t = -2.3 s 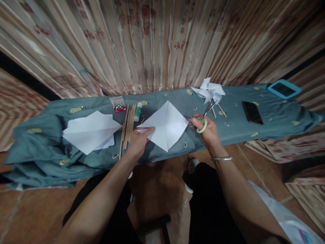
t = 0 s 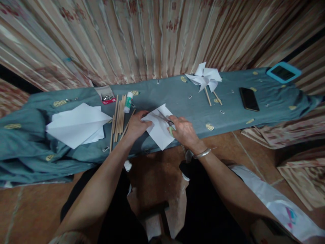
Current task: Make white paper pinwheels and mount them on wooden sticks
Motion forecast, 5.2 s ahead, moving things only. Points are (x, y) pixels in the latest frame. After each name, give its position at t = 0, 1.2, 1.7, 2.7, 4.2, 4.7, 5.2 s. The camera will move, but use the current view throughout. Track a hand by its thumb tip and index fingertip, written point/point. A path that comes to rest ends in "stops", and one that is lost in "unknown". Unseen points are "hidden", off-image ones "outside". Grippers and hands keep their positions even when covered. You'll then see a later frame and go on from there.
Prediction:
white paper square with diagonal slits: (160, 127) (159, 128) (165, 123) (166, 118) hidden (136, 103) (137, 104)
green-handled scissors: (169, 123) (169, 123) (183, 116) (190, 118) (163, 138) (160, 137) (160, 137)
left hand: (151, 122)/(150, 113) (139, 120)/(136, 109) (149, 125)/(138, 110) (150, 118)/(136, 97) unknown
right hand: (171, 128)/(168, 118) (171, 128)/(169, 118) (179, 119)/(181, 111) (180, 119)/(184, 112) (156, 140)/(155, 145) (152, 142)/(153, 146) (153, 141)/(153, 147)

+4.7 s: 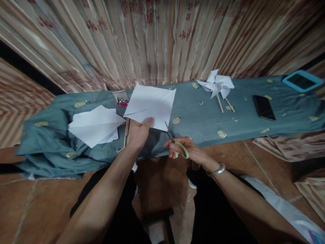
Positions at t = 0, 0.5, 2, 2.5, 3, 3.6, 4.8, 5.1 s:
white paper square with diagonal slits: (151, 107) (153, 108) (152, 107) hidden hidden (153, 108) (157, 112) (156, 111)

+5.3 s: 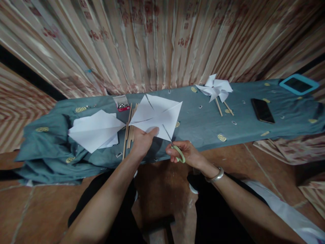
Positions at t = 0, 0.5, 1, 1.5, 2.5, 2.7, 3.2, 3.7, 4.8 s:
left hand: (160, 127)/(155, 118) (161, 128)/(155, 119) (162, 129)/(158, 124) (162, 130)/(158, 125) (161, 130)/(158, 125) stops

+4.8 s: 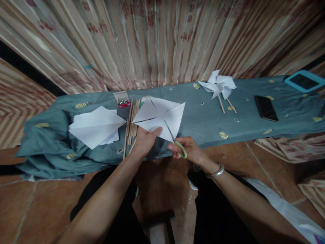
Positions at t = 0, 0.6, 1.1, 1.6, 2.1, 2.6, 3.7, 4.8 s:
green-handled scissors: (175, 140) (175, 141) (175, 140) (175, 140) (175, 140) (175, 140) (175, 142) (203, 122)
right hand: (166, 149)/(172, 152) (167, 148)/(169, 151) (166, 149)/(172, 152) (166, 148)/(172, 152) (166, 149)/(171, 151) (166, 147)/(174, 154) (168, 150)/(171, 153) (201, 128)/(209, 122)

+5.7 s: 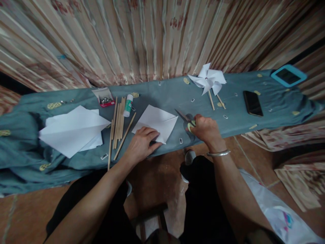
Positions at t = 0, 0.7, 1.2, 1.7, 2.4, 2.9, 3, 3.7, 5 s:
green-handled scissors: (187, 121) (188, 121) (187, 121) (168, 127) (188, 120) (192, 122) stops
green and white glue stick: (128, 106) (128, 106) (128, 106) (128, 106) (128, 106) (128, 106) (128, 106) (128, 106) (150, 116)
left hand: (161, 144)/(160, 136) (151, 131)/(155, 132) (149, 126)/(152, 127) (163, 121)/(161, 120) (166, 142)/(166, 134) (160, 144)/(161, 140) (160, 144)/(161, 141) (141, 128)/(144, 120) (145, 115)/(146, 114)
right hand: (188, 128)/(195, 122) (188, 127)/(196, 123) (187, 128)/(193, 122) (170, 132)/(170, 122) (189, 125)/(192, 120) (193, 127)/(196, 124) (193, 127)/(196, 125) (172, 124)/(171, 121) (158, 119)/(154, 105)

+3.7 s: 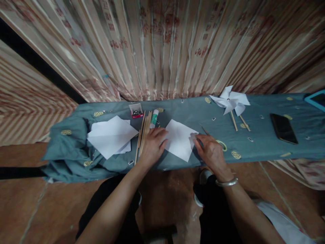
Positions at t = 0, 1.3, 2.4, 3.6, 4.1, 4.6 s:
green and white glue stick: (154, 119) (177, 132) (188, 131) (189, 131) (186, 131) (184, 131)
left hand: (167, 140)/(169, 133) (173, 130)/(172, 128) (185, 143)/(181, 139) (183, 160)/(188, 156) (184, 160)/(189, 154) (185, 160)/(190, 152)
right hand: (195, 140)/(194, 136) (184, 134)/(182, 121) (188, 132)/(185, 132) (184, 133)/(185, 133) (180, 134)/(183, 134) (179, 135)/(180, 133)

